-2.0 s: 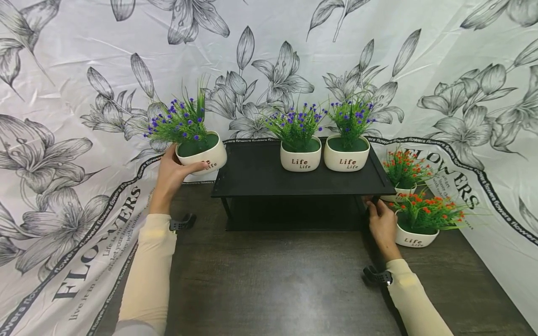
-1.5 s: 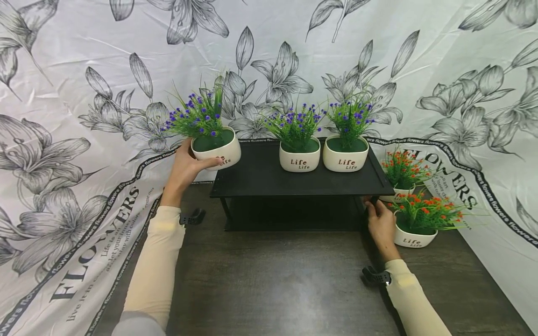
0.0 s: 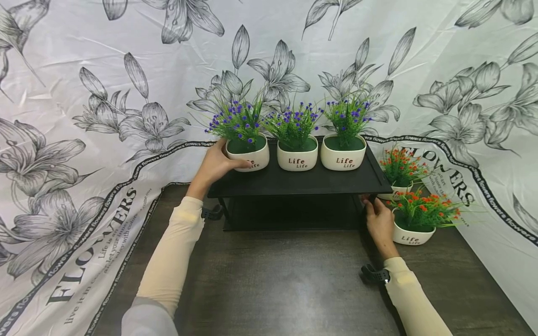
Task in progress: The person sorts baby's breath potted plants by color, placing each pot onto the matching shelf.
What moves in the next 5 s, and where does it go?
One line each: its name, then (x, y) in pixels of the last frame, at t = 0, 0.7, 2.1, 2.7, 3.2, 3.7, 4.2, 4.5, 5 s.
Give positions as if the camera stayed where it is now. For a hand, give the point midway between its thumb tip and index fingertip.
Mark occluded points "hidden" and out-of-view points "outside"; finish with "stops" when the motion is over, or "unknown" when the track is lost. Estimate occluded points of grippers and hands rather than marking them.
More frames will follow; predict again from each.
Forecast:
left hand: (240, 150) (240, 151) (200, 169) (220, 197) stops
right hand: (365, 200) (365, 199) (366, 200) (365, 200) (364, 200) (372, 204) (387, 218) (410, 227) (442, 230)

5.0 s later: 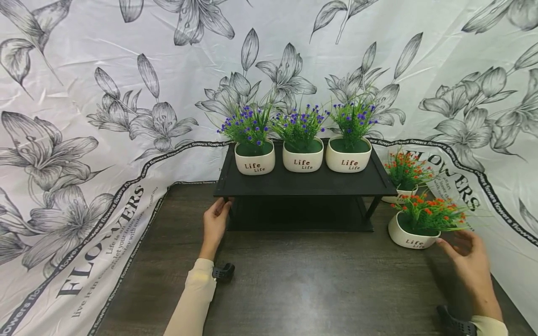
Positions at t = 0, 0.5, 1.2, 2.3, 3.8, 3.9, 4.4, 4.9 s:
white pot with orange flowers: (417, 227) (416, 227) (416, 228) (406, 228) (319, 227) (314, 227) (290, 225) (272, 222)
right hand: (447, 234) (421, 224) (417, 222) (403, 227) (314, 230) (309, 230) (284, 232) (266, 227)

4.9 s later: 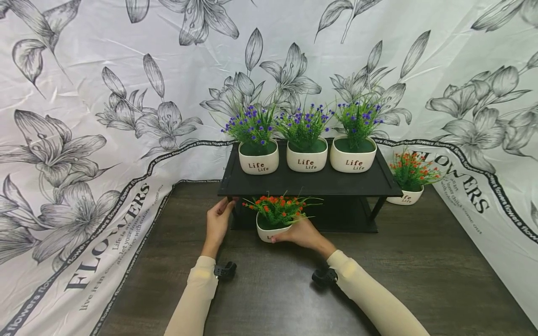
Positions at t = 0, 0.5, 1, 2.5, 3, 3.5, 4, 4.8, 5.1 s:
white pot with orange flowers: (275, 221) (274, 217) (273, 212) (270, 202) stops
right hand: (269, 226) (267, 221) (267, 211) (268, 194) (270, 196) (288, 192) (316, 192) (364, 205) (387, 202)

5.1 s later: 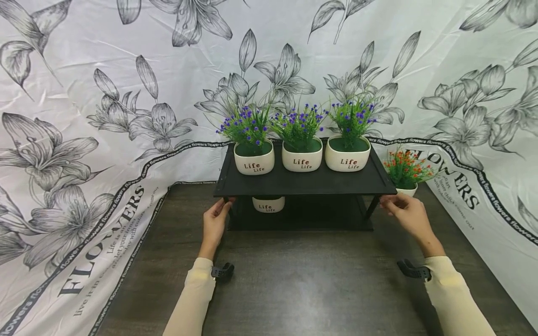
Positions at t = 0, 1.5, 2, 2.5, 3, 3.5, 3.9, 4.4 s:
right hand: (381, 200) (409, 185) (405, 184) (397, 187) (399, 190) (399, 191) (400, 190) (406, 191)

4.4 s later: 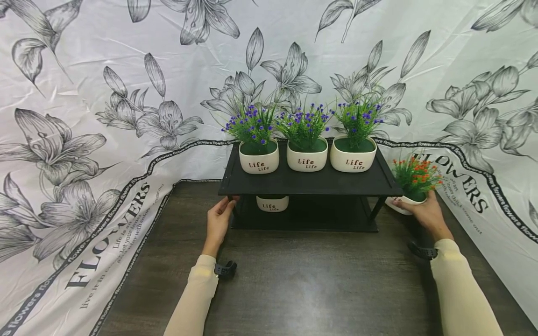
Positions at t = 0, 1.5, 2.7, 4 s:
white pot with orange flowers: (410, 192) (423, 201) (416, 212) (392, 223)
right hand: (412, 193) (419, 198) (413, 210) (387, 228)

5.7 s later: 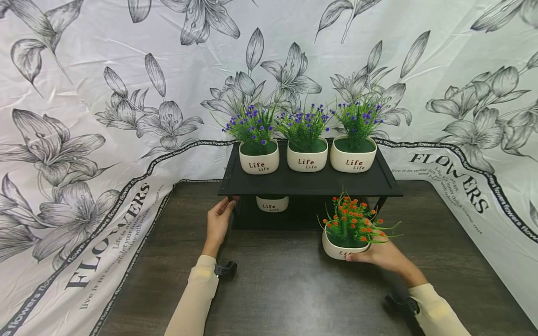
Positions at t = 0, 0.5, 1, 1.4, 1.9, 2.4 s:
white pot with orange flowers: (347, 236) (337, 229) (331, 216) (327, 208) (326, 203) (326, 203)
right hand: (343, 240) (337, 229) (328, 217) (325, 208) (326, 198) (326, 201)

